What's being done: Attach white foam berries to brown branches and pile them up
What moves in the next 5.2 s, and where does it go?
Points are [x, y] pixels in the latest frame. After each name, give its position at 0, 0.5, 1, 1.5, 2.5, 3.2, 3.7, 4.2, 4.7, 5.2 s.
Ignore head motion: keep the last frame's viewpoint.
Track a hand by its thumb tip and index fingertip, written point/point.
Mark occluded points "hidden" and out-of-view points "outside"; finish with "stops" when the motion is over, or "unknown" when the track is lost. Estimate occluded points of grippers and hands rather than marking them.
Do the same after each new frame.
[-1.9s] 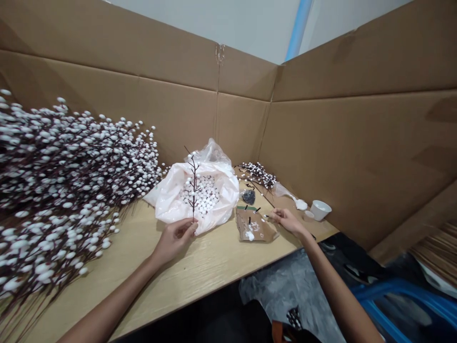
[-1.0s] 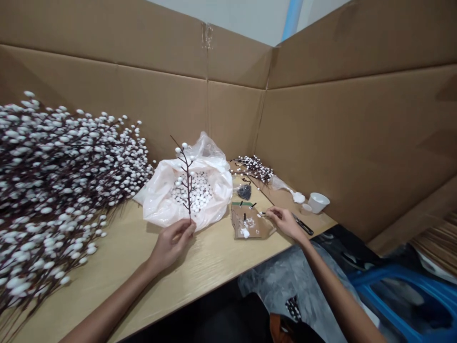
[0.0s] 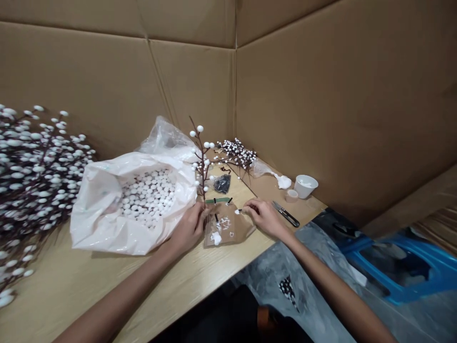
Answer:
brown branch with white berries: [203, 166] [204, 166] [205, 167] [206, 167] [207, 167] [191, 165] [117, 176] [88, 200] [97, 197] [96, 195]
small black glue applicator: [241, 211] [242, 211] [243, 208] [241, 210] [242, 210] [251, 195] [197, 188] [90, 212] [106, 219] [105, 217]
left hand: [208, 211]/[208, 215] [208, 211]/[208, 214] [208, 211]/[207, 215] [208, 211]/[208, 215] [208, 211]/[207, 215] [200, 211]/[203, 214] [147, 236]/[152, 240] [111, 249]/[117, 256] [120, 249]/[124, 254] [120, 250]/[123, 254]
right hand: [247, 208]/[242, 212] [247, 208]/[242, 213] [248, 206]/[245, 211] [246, 207]/[244, 213] [246, 207]/[245, 213] [251, 194]/[254, 201] [198, 197]/[204, 189] [80, 212]/[97, 213] [118, 216]/[110, 222] [118, 215]/[112, 219]

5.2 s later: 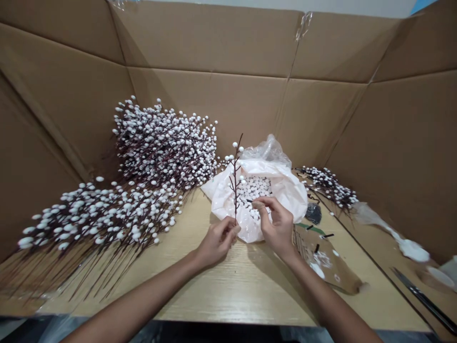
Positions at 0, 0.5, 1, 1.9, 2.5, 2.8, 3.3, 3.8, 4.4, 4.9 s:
brown branch with white berries: [235, 181] [242, 184] [250, 188] [250, 187] [257, 190] [261, 194] [261, 193] [260, 192] [268, 198] [267, 197]
small black glue applicator: [250, 201] [275, 187] [270, 189] [270, 189] [298, 180] [290, 182] [288, 180] [294, 180] [319, 178] [320, 175]
left hand: [240, 229]/[237, 233] [239, 230]/[239, 237] [242, 235]/[241, 243] [241, 235]/[240, 242] [241, 240]/[243, 243] [240, 242]/[243, 246] stops
right hand: [258, 204]/[254, 204] [280, 189]/[277, 191] [276, 192]/[272, 191] [276, 194]/[273, 190] [301, 188]/[306, 184] [294, 190]/[295, 185] [292, 188]/[294, 183] [299, 187]/[301, 183] [330, 178]/[331, 177] [329, 178]/[329, 177]

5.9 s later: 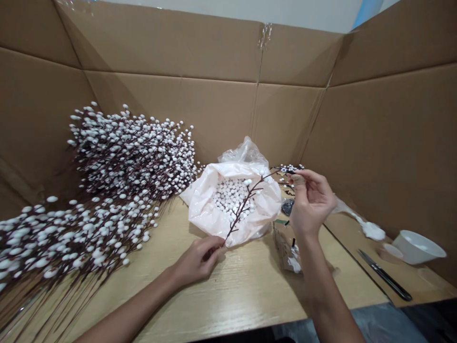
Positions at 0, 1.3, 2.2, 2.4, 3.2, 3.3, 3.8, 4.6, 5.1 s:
brown branch with white berries: [245, 201] [234, 197] [237, 198] [236, 198] [225, 192] [224, 190] [217, 192] [252, 172] [254, 172]
small black glue applicator: [289, 172] [299, 185] [319, 245] stops
left hand: [220, 250]/[224, 252] [219, 245]/[221, 249] [223, 246]/[223, 250] [223, 246]/[224, 250] [223, 244]/[222, 248] [223, 243]/[222, 247] [221, 241]/[220, 246] [222, 205]/[225, 208] [223, 193]/[225, 191]
right hand: [295, 175]/[296, 173] [307, 185]/[309, 184] [320, 245]/[319, 247] [320, 246]/[319, 247] [309, 237]/[303, 234] [278, 235]/[272, 228] [210, 220]/[215, 232] [251, 188]/[248, 194] [252, 187]/[249, 197]

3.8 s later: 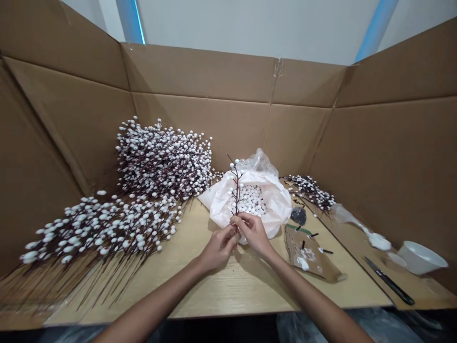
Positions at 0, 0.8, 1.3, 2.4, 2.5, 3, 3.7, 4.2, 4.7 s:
brown branch with white berries: [237, 194] [268, 179] [270, 179] [244, 190] stops
white foam berry: hidden hidden hidden [229, 224] [230, 226] [232, 225] [231, 216] stops
left hand: [239, 236]/[238, 241] [239, 207]/[241, 209] [240, 196]/[241, 195] [232, 225]/[220, 218] [234, 226]/[221, 220] [233, 226]/[226, 220] [232, 214]/[231, 209] stops
right hand: [233, 216]/[236, 227] [267, 191]/[263, 197] [269, 191]/[265, 199] [248, 213]/[248, 223] [248, 214]/[247, 224] [248, 215]/[247, 223] stops

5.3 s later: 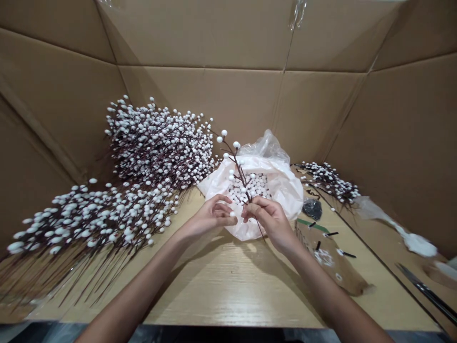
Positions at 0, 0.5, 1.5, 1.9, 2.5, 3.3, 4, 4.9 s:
brown branch with white berries: [243, 183] [245, 183] [239, 192] stops
white foam berry: [233, 214] [232, 204] [237, 206] [238, 206] [238, 207] stops
left hand: [239, 222]/[233, 203] [236, 209]/[234, 195] [237, 210]/[234, 201] [238, 210]/[235, 201] [239, 213]/[236, 204] [239, 213]/[239, 208] [242, 214]/[243, 210] [244, 212]/[244, 209]
right hand: [247, 205]/[248, 215] [250, 201]/[258, 213] [245, 211]/[256, 220] [247, 214]/[255, 220] [248, 216]/[253, 222] [245, 212]/[250, 223] stops

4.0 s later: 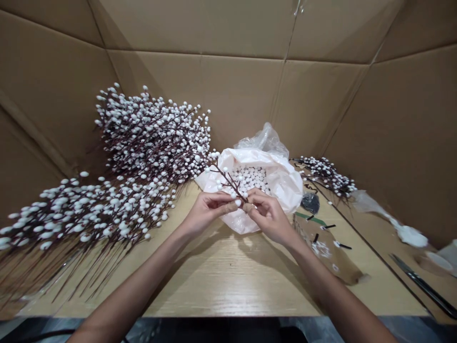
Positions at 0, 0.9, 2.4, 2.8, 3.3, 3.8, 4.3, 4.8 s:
brown branch with white berries: [236, 189] [236, 186] [242, 177] [251, 176] [258, 183] [265, 184] [274, 189] [274, 187]
white foam berry: [238, 202] [239, 202] [239, 197] [246, 198] [262, 201] [269, 207] [280, 202] [281, 202]
left hand: [241, 207]/[241, 203] [243, 206]/[243, 202] [237, 203]/[239, 200] [255, 235]/[255, 230] [264, 233]/[262, 248] [273, 241]/[266, 257] [250, 213]/[253, 209] [239, 182]/[244, 183]
right hand: [244, 206]/[249, 216] [244, 203]/[250, 216] [240, 204]/[247, 205] [246, 199]/[250, 202] [265, 183]/[255, 180] [262, 184]/[263, 185] [270, 178]/[266, 180] [270, 181]/[266, 183]

